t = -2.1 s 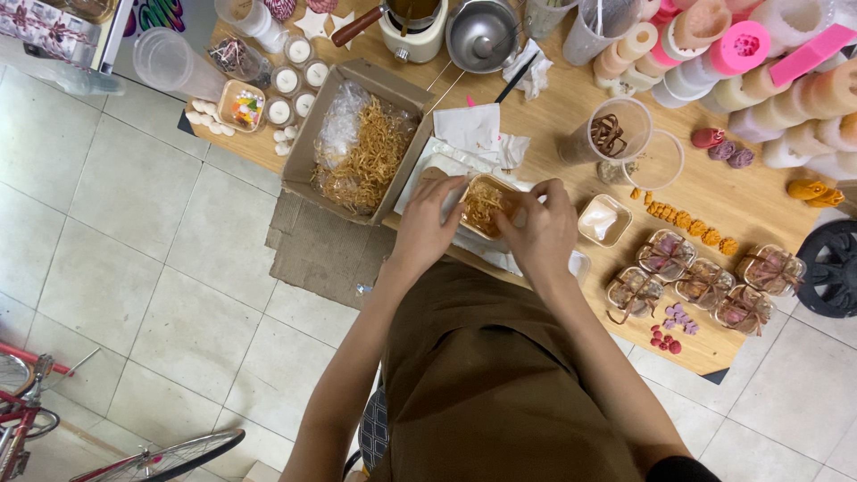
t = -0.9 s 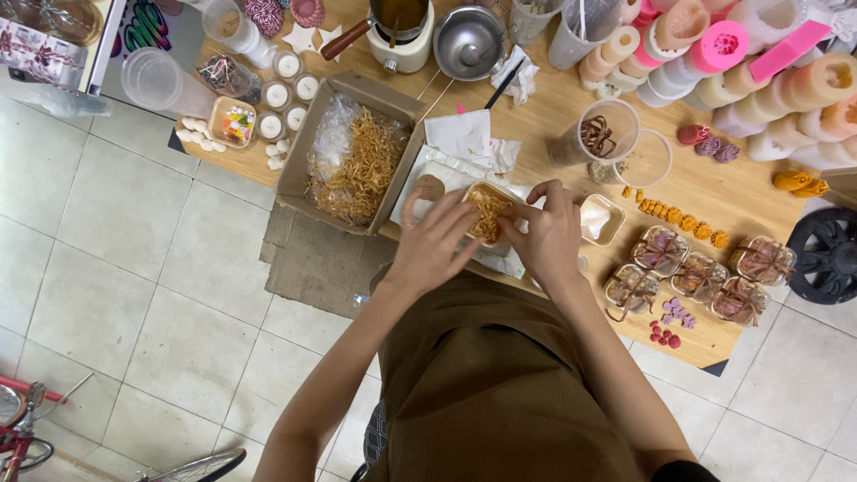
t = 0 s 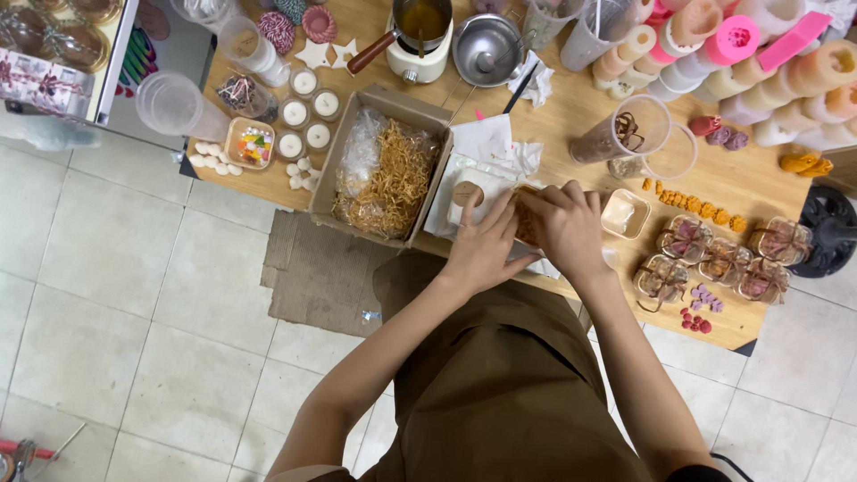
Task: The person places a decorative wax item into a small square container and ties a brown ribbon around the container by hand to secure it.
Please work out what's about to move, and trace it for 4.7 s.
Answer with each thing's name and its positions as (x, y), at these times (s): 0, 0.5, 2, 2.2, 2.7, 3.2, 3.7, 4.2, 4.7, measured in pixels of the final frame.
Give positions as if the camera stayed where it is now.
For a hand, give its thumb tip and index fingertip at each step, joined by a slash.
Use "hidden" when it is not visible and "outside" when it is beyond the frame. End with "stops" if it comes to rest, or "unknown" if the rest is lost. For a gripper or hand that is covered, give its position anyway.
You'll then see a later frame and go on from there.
bunch of shredded paper filler: hidden hidden hidden hidden hidden (383, 172) (391, 161) (393, 189) (418, 198)
left hand: (537, 259)/(512, 212) (529, 262)/(509, 217) (530, 258)/(528, 207) (481, 243)/(473, 204) (320, 221)/(314, 210) (338, 238)/(318, 216) (350, 150)/(385, 134) (380, 146)/(404, 103) (398, 166)/(452, 135)
right hand: (531, 216)/(524, 197) (528, 221)/(524, 205) (557, 232)/(571, 211) (553, 236)/(563, 220) (438, 195)/(438, 176) (395, 190)/(390, 171) (420, 132)/(394, 136) (370, 188)/(377, 138) (381, 214)/(382, 154)

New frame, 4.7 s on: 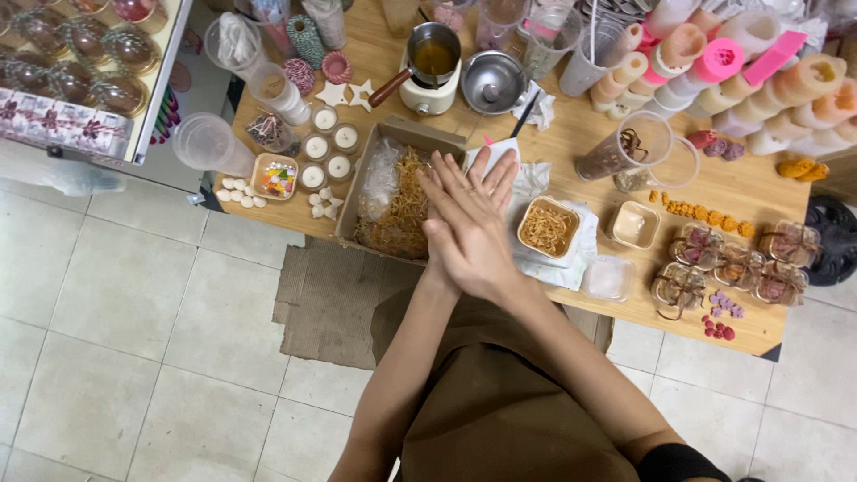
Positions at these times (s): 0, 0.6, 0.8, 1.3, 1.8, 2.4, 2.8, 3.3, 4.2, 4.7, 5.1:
bunch of shredded paper filler: (465, 202) (500, 209) (468, 212) (490, 198) (498, 220) (540, 228) (566, 233) (576, 224) (567, 216) (559, 223) (558, 230)
left hand: (442, 176)/(486, 147) (480, 173)/(510, 183) (451, 156)/(462, 191) (469, 168)/(487, 169) (471, 173)/(521, 151) (581, 213)/(649, 230) (553, 203)/(595, 195) (553, 175)/(577, 171) (569, 222)/(554, 205) (559, 228)/(538, 209) (555, 233)/(551, 219)
right hand: (437, 216)/(437, 161) (541, 182)/(557, 119) (566, 152)/(530, 136) (498, 160)/(478, 138) (504, 202)/(479, 174) (559, 217)/(547, 184) (579, 235)/(589, 186) (592, 228)/(583, 211) (574, 226)/(569, 210) (575, 232)/(578, 223) (572, 232)/(581, 220)

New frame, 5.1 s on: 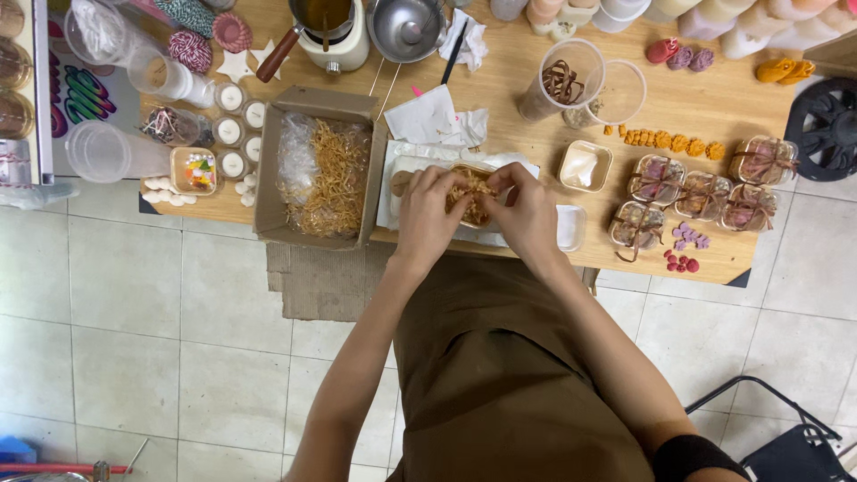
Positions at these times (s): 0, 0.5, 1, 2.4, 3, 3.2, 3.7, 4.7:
bunch of shredded paper filler: (470, 195) (469, 188) (473, 201) (468, 207) stops
left hand: (468, 198)/(462, 183) (454, 222)/(459, 201) (451, 207)/(456, 201) (420, 195)/(424, 179) (437, 210)/(440, 204) (446, 212)/(449, 204) (441, 205)/(456, 191) (448, 200)/(456, 195)
right hand: (485, 196)/(495, 181) (481, 212)/(479, 198) (476, 210)/(480, 199) (464, 219)/(468, 199) (468, 220)/(471, 197) (474, 216)/(470, 194) (470, 214)/(469, 194) (475, 210)/(473, 187)

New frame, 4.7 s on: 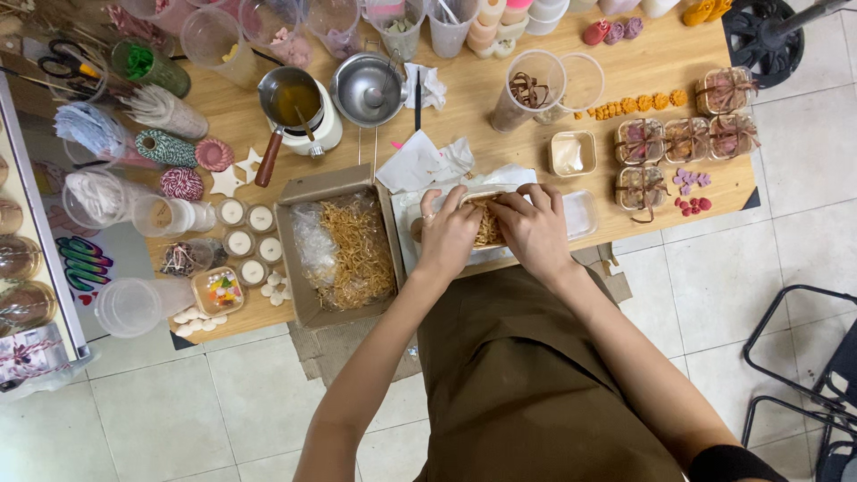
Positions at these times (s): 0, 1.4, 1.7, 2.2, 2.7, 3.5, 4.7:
small square kraft container: (487, 220) (482, 229) (490, 235) (469, 223) (469, 223) (459, 238) (467, 234)
bunch of shredded paper filler: (487, 224) (478, 233) (484, 238) (457, 234) stops
red wax rose: (596, 32) (596, 32) (596, 32) (596, 32) (568, 46) (475, 231) (458, 230)
left hand: (470, 222)/(475, 215) (470, 225)/(472, 222) (472, 228)/(481, 215) (526, 206)/(520, 186) (509, 276)/(499, 265) (491, 272)/(458, 261) (494, 248)/(450, 223)
right hand: (500, 221)/(492, 202) (492, 238)/(489, 222) (545, 215)/(547, 199) (607, 70)/(614, 37) (558, 47)/(560, 32) (484, 248)/(462, 219) (524, 168)/(506, 145)

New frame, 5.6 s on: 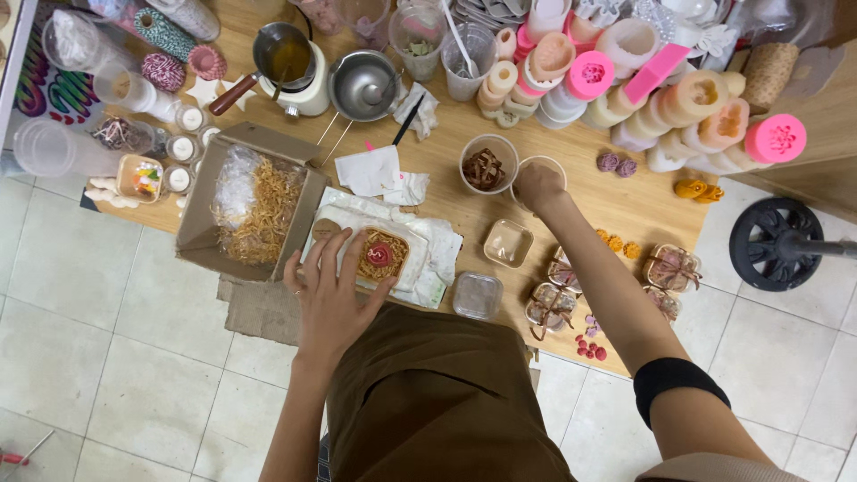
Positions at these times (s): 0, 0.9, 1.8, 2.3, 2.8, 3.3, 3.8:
small square kraft container: (380, 254) (374, 260) (365, 266) stops
small dried flower sprig: hidden hidden (467, 235) (397, 270) (396, 278) (376, 274) (374, 275)
left hand: (391, 278)/(361, 234) (402, 282)/(381, 245) (406, 283)/(401, 249) (383, 276)/(384, 262) (240, 218)/(242, 209) (321, 291)/(321, 261) (363, 286)/(367, 267)
right hand: (528, 188)/(529, 185) (524, 192)/(529, 184) (473, 239)/(469, 234) (396, 280)/(397, 268) (401, 287)/(404, 278) (377, 285)/(381, 276) (385, 287)/(384, 277)

